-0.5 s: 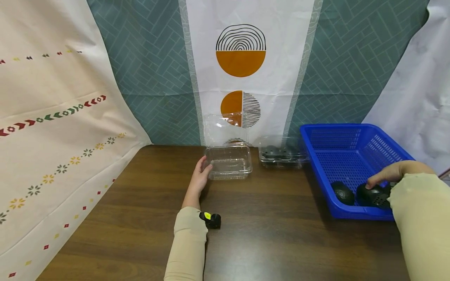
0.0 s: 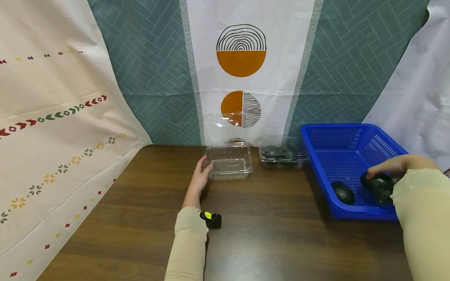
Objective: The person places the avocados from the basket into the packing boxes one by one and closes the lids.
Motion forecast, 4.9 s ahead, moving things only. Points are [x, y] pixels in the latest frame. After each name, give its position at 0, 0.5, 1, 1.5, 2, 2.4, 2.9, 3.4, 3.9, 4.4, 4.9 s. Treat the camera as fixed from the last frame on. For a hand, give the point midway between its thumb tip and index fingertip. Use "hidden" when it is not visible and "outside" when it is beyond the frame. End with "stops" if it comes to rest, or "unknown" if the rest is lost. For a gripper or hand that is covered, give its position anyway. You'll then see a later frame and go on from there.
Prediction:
dark green avocado: hidden [366, 166] [360, 153] [351, 146] [341, 138] [332, 134] [319, 132] [311, 131] [301, 130] [290, 130] [279, 133]

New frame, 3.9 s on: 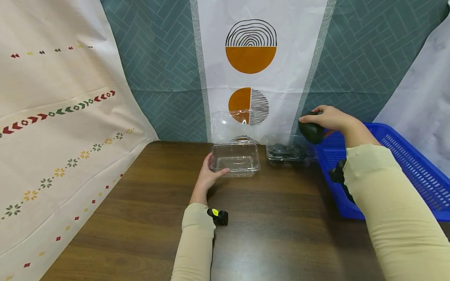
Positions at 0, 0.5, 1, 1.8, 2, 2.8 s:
dark green avocado: [311, 129] [301, 128] [289, 131] [261, 136] [255, 138] [235, 154]
right hand: [305, 115] [296, 114] [281, 116] [258, 123] [253, 126] [233, 145]

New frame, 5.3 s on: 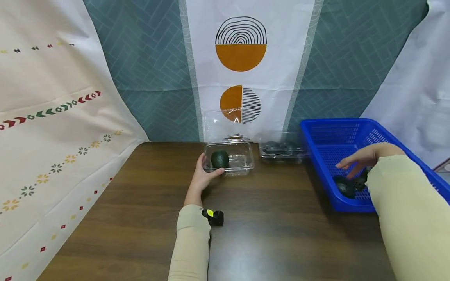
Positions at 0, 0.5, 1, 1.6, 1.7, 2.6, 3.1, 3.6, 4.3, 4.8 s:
dark green avocado: [344, 187] [345, 187] [341, 169] [337, 146] [336, 143] [316, 129] [298, 127] [279, 129] [262, 133] [251, 138]
right hand: [339, 165] [335, 178] unknown

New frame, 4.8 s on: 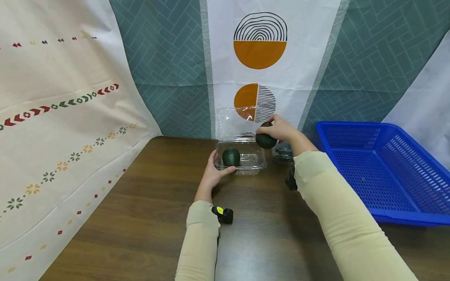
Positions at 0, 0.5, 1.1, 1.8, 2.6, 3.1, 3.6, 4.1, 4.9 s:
dark green avocado: [266, 137] [256, 146] [249, 154] stops
right hand: [262, 127] [251, 136] [243, 145] [241, 150] [248, 140] [257, 131] [262, 125] [262, 144] [259, 166]

